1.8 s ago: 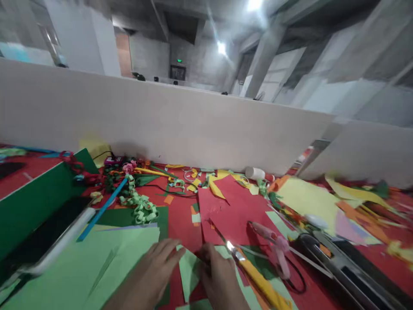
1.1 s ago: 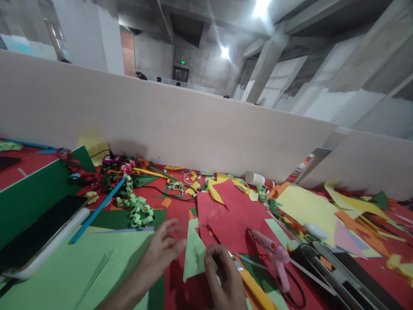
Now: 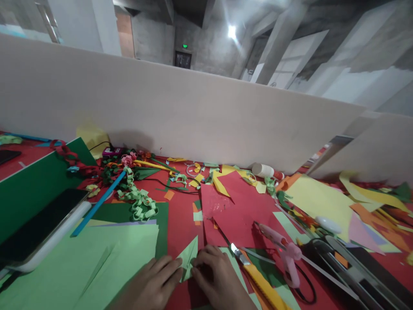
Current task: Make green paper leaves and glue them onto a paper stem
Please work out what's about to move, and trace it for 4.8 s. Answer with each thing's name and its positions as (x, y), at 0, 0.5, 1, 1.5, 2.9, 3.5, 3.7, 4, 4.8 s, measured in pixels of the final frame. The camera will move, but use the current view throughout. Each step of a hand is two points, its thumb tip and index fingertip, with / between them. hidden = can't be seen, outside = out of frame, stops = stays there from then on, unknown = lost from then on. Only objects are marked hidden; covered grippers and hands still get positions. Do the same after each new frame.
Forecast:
left hand: (171, 276)/(183, 271) (174, 284)/(183, 276) (172, 286)/(185, 276) (173, 289)/(185, 279) (180, 292)/(186, 278) (170, 286)/(186, 275) (177, 282)/(184, 275) (178, 282)/(181, 276) (181, 266)/(185, 272)
right hand: (198, 269)/(192, 272) (197, 269)/(192, 268) (199, 283)/(190, 270) (199, 282)/(189, 268) (199, 288)/(190, 273) (197, 291)/(190, 270) (202, 288)/(194, 269) stops

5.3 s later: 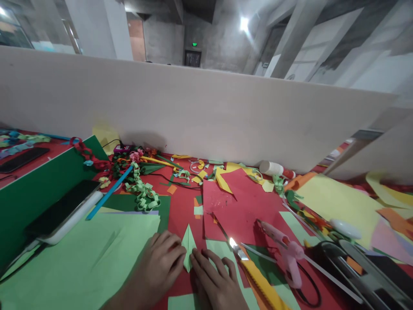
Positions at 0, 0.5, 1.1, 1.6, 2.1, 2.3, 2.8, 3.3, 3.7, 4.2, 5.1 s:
left hand: (181, 251)/(186, 257) (183, 255)/(189, 252) (175, 272)/(189, 261) (171, 275)/(187, 265) (165, 276)/(186, 268) (165, 277)/(185, 268) (168, 273)/(185, 267) (176, 273)/(186, 266) (177, 277)/(186, 264) (179, 277)/(187, 262) (177, 274)/(188, 261)

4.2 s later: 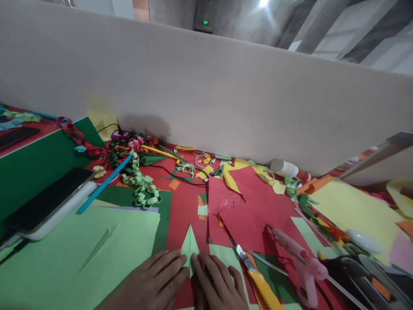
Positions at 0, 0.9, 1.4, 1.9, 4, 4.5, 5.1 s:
left hand: (180, 287)/(189, 270) (177, 284)/(190, 269) (181, 288)/(191, 266) (177, 285)/(190, 267) (175, 289)/(193, 273) (168, 276)/(194, 266) (167, 275)/(192, 267)

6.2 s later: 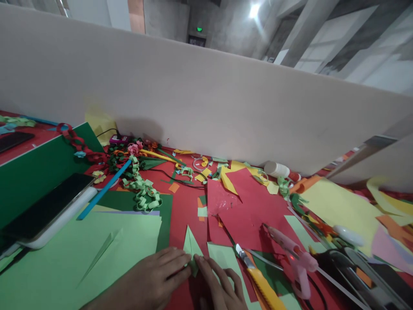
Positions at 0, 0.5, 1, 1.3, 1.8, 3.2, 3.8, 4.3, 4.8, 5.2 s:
small folded light green paper leaf: (192, 249) (192, 249) (193, 250) (192, 251) (193, 248) (187, 256) (186, 262) (185, 261) (185, 264) (186, 265)
left hand: (172, 281)/(193, 269) (172, 279)/(196, 268) (172, 280)/(196, 268) (173, 280)/(198, 268) (173, 279)/(194, 268) (176, 287)/(187, 271) (179, 282)/(187, 264) (165, 265)/(185, 254) (164, 264)/(188, 247) (165, 264)/(187, 249)
right hand: (218, 289)/(197, 262) (216, 289)/(198, 264) (204, 296)/(197, 274) (208, 302)/(197, 278) (196, 305)/(194, 274) (206, 258)/(195, 250) (202, 257)/(194, 263) (199, 269)/(190, 262) unknown

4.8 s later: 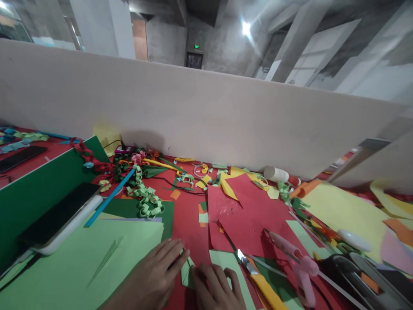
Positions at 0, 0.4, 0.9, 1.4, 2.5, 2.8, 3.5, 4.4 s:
left hand: (166, 270)/(190, 253) (167, 271)/(189, 255) (174, 271)/(188, 253) (177, 269)/(187, 252) (179, 268)/(182, 245) (179, 267)/(184, 246) (176, 266)/(185, 249) (170, 271)/(188, 258)

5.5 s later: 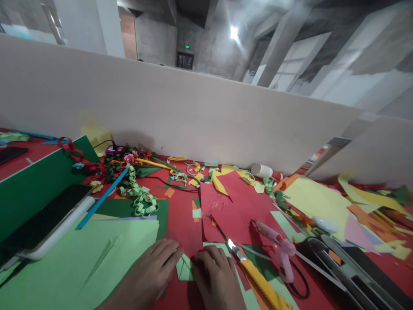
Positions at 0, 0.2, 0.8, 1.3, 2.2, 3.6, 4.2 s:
small folded light green paper leaf: (185, 268) (183, 271) (184, 255) (178, 250) (177, 252) stops
left hand: (162, 263)/(184, 251) (172, 261)/(184, 255) (181, 243)/(185, 249) (180, 242)/(184, 246) (179, 242)/(181, 248) (183, 242)/(178, 253) (180, 242)/(174, 256)
right hand: (201, 258)/(195, 262) (198, 255)/(194, 262) (193, 248)/(190, 246) (184, 241)/(184, 250) (181, 239)/(182, 249) (179, 239)/(179, 249) (182, 238)/(183, 250)

